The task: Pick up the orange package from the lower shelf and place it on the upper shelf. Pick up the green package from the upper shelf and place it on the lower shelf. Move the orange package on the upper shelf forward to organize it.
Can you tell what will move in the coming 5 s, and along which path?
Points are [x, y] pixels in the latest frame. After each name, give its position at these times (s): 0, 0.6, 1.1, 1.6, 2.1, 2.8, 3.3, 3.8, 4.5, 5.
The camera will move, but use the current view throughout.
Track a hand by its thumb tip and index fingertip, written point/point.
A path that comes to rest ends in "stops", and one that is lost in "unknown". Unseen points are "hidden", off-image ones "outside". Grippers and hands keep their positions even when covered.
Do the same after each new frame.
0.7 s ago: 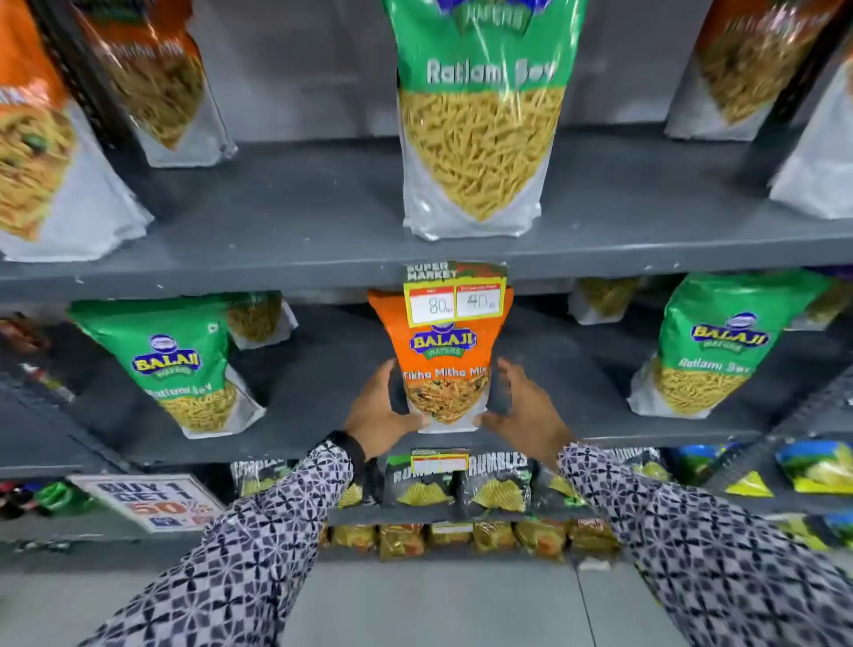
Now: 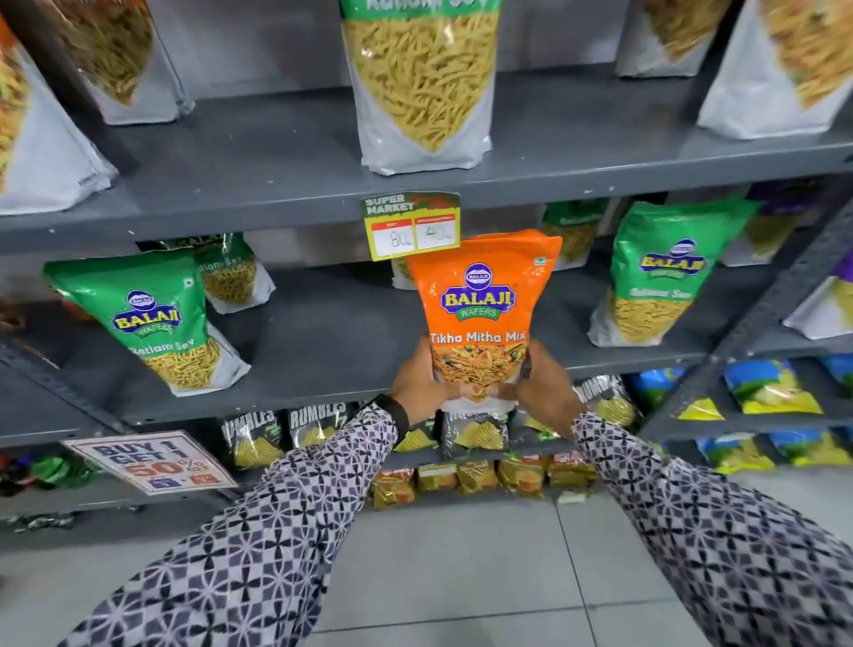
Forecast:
orange Tikha Mitha Mix packet: [478, 317] [672, 147] outside outside outside outside outside outside outside outside
green Ratlami Sev packet: [424, 60] [424, 60] [424, 60] [424, 60] outside [401, 135] [427, 319] [414, 304] [420, 300] [420, 300]
left hand: [473, 388]/[447, 340] [656, 283]/[605, 203] [607, 97]/[580, 20] [564, 107]/[510, 26] [410, 79]/[352, 22] [377, 262]/[338, 186] [408, 377]/[387, 335] [400, 350]/[385, 319] [430, 295]/[435, 288] [581, 97]/[529, 39]
right hand: [485, 391]/[509, 352] [681, 287]/[721, 209] [622, 110]/[665, 59] [641, 67]/[699, 27] [430, 95]/[464, 36] [428, 270]/[465, 205] [434, 381]/[454, 341] [428, 352]/[442, 314] [496, 283]/[505, 247] [624, 101]/[694, 20]

